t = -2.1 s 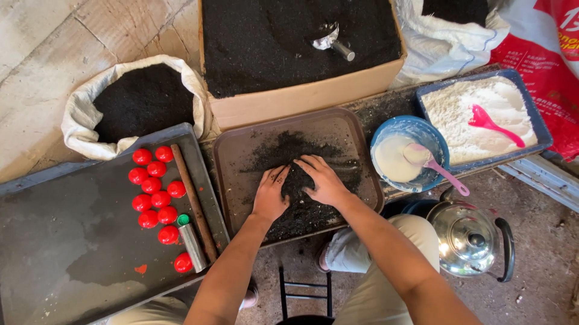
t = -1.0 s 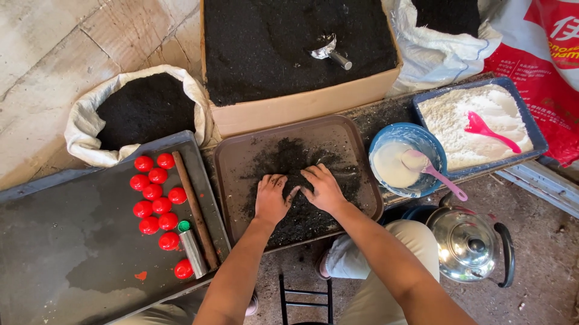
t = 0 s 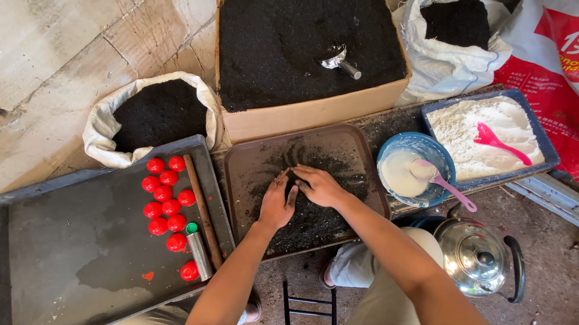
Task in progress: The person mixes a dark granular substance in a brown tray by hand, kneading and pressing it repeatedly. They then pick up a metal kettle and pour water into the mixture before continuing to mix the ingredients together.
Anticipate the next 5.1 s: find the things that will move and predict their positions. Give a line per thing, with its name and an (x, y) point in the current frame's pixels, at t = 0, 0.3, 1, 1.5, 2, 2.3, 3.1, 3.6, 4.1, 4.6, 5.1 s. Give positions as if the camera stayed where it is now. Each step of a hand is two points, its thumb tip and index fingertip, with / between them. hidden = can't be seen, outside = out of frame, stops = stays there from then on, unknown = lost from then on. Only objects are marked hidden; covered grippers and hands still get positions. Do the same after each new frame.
left hand: (296, 185)/(290, 176) (274, 192)/(251, 182) (291, 225)/(294, 189) (289, 206)/(292, 185) (298, 221)/(289, 190) (303, 195)/(298, 180) (299, 191)/(292, 184) (307, 207)/(295, 176) (299, 212)/(298, 191) (297, 207)/(295, 191) (287, 223)/(285, 191)
right hand: (296, 182)/(292, 170) (320, 164)/(328, 149) (321, 220)/(303, 184) (317, 199)/(306, 184) (315, 203)/(315, 178) (306, 190)/(303, 176) (313, 186)/(312, 173) (302, 218)/(316, 171) (310, 216)/(303, 184) (312, 210)/(306, 187) (311, 212)/(307, 180)

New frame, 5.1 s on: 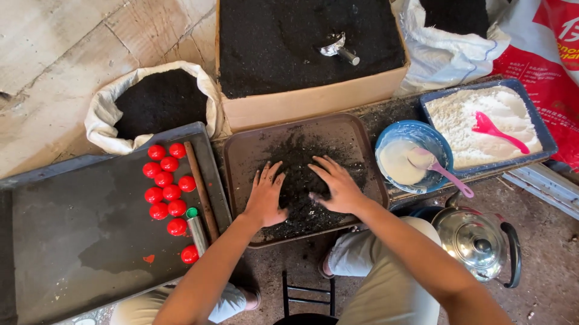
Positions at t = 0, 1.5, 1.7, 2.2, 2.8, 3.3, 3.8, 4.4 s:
left hand: (286, 209)/(285, 177) (293, 193)/(291, 167) (304, 173)/(290, 152) (306, 187)/(298, 164) (294, 198)/(295, 176) (296, 188)/(292, 172) (304, 192)/(293, 168) (299, 189)/(294, 173)
right hand: (311, 198)/(307, 167) (319, 194)/(306, 164) (309, 168)/(311, 143) (309, 189)/(304, 163) (299, 200)/(300, 171) (306, 192)/(304, 171) (315, 184)/(316, 161) (301, 186)/(303, 168)

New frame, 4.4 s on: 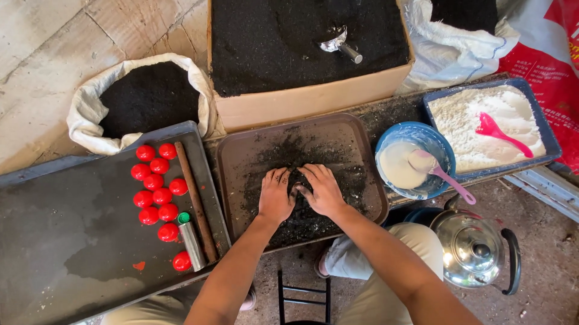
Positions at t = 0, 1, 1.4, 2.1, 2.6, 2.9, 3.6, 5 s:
left hand: (294, 189)/(289, 172) (294, 171)/(289, 155) (301, 220)/(297, 171) (287, 192)/(286, 174) (294, 197)/(290, 167) (297, 198)/(295, 171) (286, 185)/(285, 170) (282, 194)/(285, 179)
right hand: (296, 187)/(299, 169) (302, 167)/(302, 150) (311, 222)/(304, 170) (313, 190)/(313, 176) (302, 191)/(304, 168) (298, 217)/(297, 169) (310, 191)/(305, 170) (315, 193)/(307, 171)

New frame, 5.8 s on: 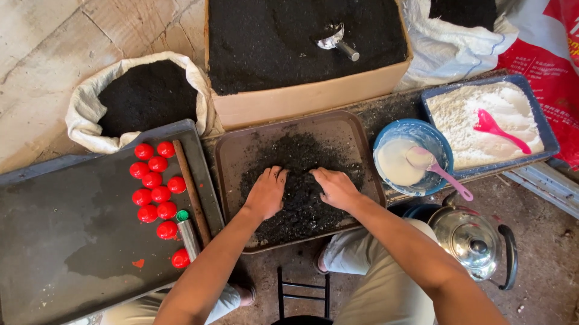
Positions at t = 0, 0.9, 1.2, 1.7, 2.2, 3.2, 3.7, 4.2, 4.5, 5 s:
left hand: (280, 201)/(283, 175) (291, 176)/(294, 161) (297, 207)/(291, 174) (287, 187)/(287, 173) (288, 202)/(278, 166) (294, 187)/(295, 165) (285, 191)/(284, 174) (288, 196)/(281, 176) (297, 219)/(288, 176) (281, 198)/(288, 175)
right hand: (322, 192)/(314, 174) (303, 176)/(299, 160) (313, 218)/(313, 169) (316, 191)/(313, 173) (315, 197)/(316, 173) (301, 201)/(294, 164) (305, 196)/(302, 178) (303, 199)/(301, 170) (305, 224)/(301, 173) (311, 199)/(298, 169)

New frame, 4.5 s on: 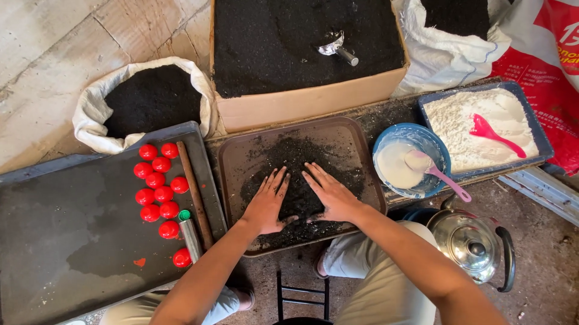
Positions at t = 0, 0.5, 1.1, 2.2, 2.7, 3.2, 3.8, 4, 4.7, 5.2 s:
left hand: (298, 218)/(290, 176) (282, 199)/(289, 175) (286, 190)/(286, 171) (284, 196)/(290, 173) (290, 193)/(289, 169) (285, 172)/(268, 155) (278, 169)/(260, 152) (279, 167)/(265, 153) (275, 187)/(251, 175) (291, 187)/(275, 169)
right hand: (306, 223)/(302, 173) (311, 200)/(299, 169) (310, 192)/(306, 172) (311, 197)/(303, 171) (311, 191)/(304, 171) (297, 138)/(304, 125) (270, 159)/(266, 151) (284, 172)/(276, 165) (335, 175)/(349, 158) (305, 188)/(322, 163)

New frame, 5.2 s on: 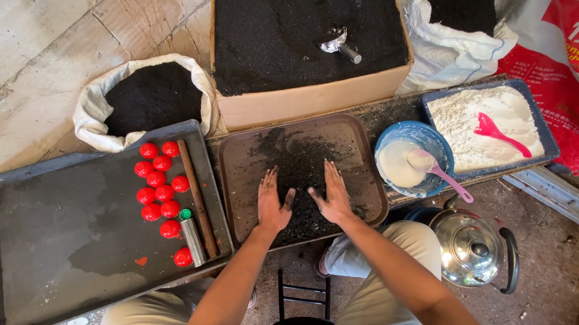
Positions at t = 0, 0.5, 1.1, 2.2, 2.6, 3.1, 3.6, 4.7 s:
left hand: (293, 187)/(276, 169) (309, 217)/(301, 172) (298, 203)/(300, 181) (308, 205)/(301, 174) (293, 224)/(298, 182) (290, 209)/(297, 183) (294, 205)/(290, 175) (287, 204)/(290, 173)
right hand: (307, 189)/(324, 163) (301, 224)/(300, 170) (308, 208)/(299, 174) (307, 206)/(306, 166) (310, 226)/(296, 176) (313, 207)/(299, 178) (313, 198)/(309, 169) (315, 200)/(301, 168)

